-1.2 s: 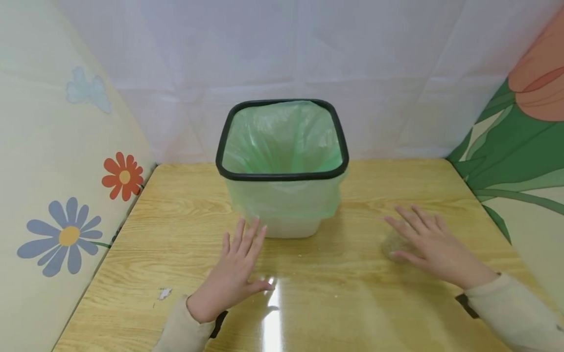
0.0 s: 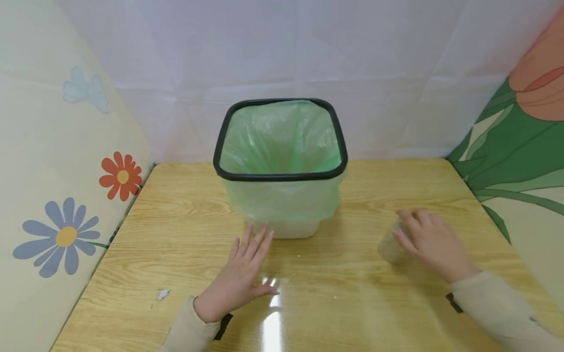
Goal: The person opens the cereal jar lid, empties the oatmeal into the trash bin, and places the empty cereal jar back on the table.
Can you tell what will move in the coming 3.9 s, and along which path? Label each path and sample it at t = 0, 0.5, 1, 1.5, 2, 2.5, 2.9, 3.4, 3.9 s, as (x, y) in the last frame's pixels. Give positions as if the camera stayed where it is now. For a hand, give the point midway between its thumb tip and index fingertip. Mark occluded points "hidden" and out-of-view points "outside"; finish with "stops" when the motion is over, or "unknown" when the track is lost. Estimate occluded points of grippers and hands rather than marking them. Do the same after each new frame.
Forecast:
small clear jar of oatmeal: (394, 245) (380, 247) (368, 251) (355, 253) (346, 258) (333, 259) (327, 259) (321, 259) (312, 260)
clear round jar lid: (404, 233) (389, 235) (375, 237) (360, 241) (349, 245) (336, 248) (330, 247) (324, 249) (315, 250)
right hand: (406, 222) (392, 226) (375, 229) (363, 233) (352, 236) (339, 238) (332, 240) (325, 241) (317, 242)

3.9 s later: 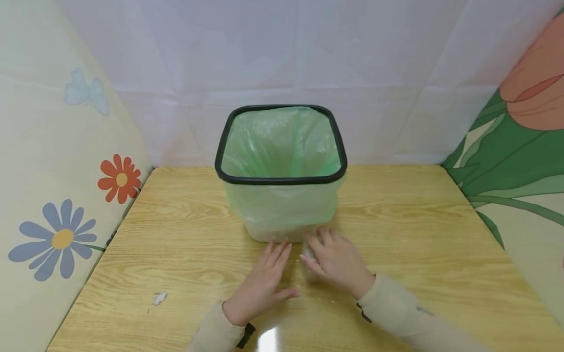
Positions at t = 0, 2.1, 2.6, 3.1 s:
small clear jar of oatmeal: (312, 263) (283, 263) stops
clear round jar lid: (315, 253) (284, 257) stops
right hand: (316, 245) (286, 252) stops

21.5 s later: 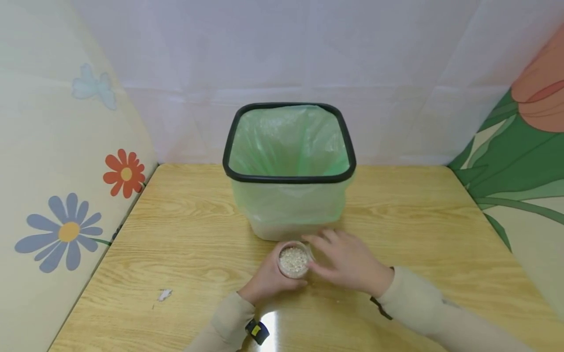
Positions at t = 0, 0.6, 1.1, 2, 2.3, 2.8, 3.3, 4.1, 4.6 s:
clear round jar lid: (321, 254) (329, 254) (333, 256) (333, 258) (334, 260) (333, 262) (332, 264) stops
right hand: (317, 252) (325, 252) (328, 252) (331, 255) (333, 255) (333, 260) (334, 264) (332, 268) (332, 271)

